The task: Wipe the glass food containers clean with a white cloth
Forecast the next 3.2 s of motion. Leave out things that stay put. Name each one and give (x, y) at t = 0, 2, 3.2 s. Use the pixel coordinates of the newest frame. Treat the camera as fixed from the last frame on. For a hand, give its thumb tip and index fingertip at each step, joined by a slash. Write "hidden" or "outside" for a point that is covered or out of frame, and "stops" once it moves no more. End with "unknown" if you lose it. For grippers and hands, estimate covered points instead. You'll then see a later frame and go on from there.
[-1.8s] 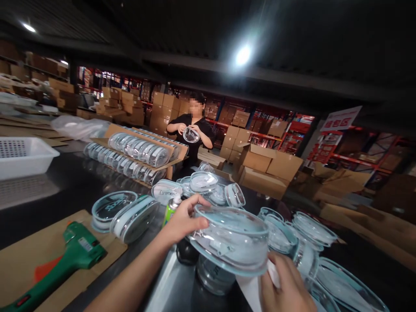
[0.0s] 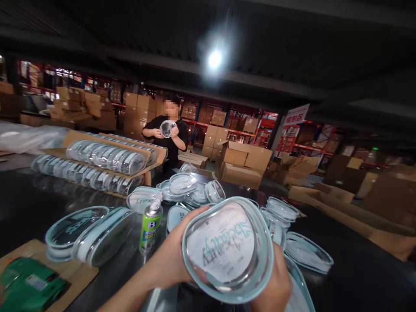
clear oval container with pale teal trim: (228, 250) (216, 241) (222, 243)
right hand: (256, 253)/(257, 238) (263, 257)/(256, 242) (268, 258)/(262, 242)

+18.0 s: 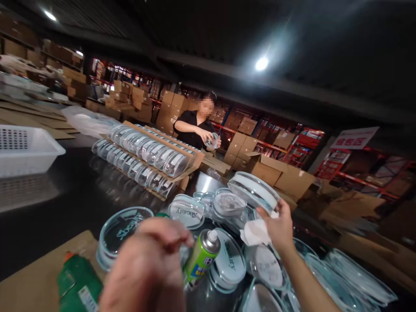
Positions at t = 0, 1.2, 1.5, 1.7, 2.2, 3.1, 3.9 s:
clear oval container with pale teal trim: (254, 192) (249, 175) (244, 156) (240, 141) stops
white cloth: (256, 231) (252, 209) (250, 202) (285, 250) outside outside outside
right hand: (259, 205)/(273, 197) (252, 182)/(260, 172) (251, 176)/(254, 169) (293, 207)/(290, 201) outside outside outside

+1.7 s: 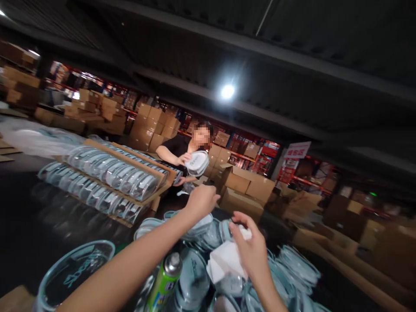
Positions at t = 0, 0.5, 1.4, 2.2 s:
white cloth: (227, 259) outside outside outside
left hand: (220, 196)/(214, 200) outside outside outside/(227, 301)
right hand: (232, 221)/(234, 215) outside outside outside

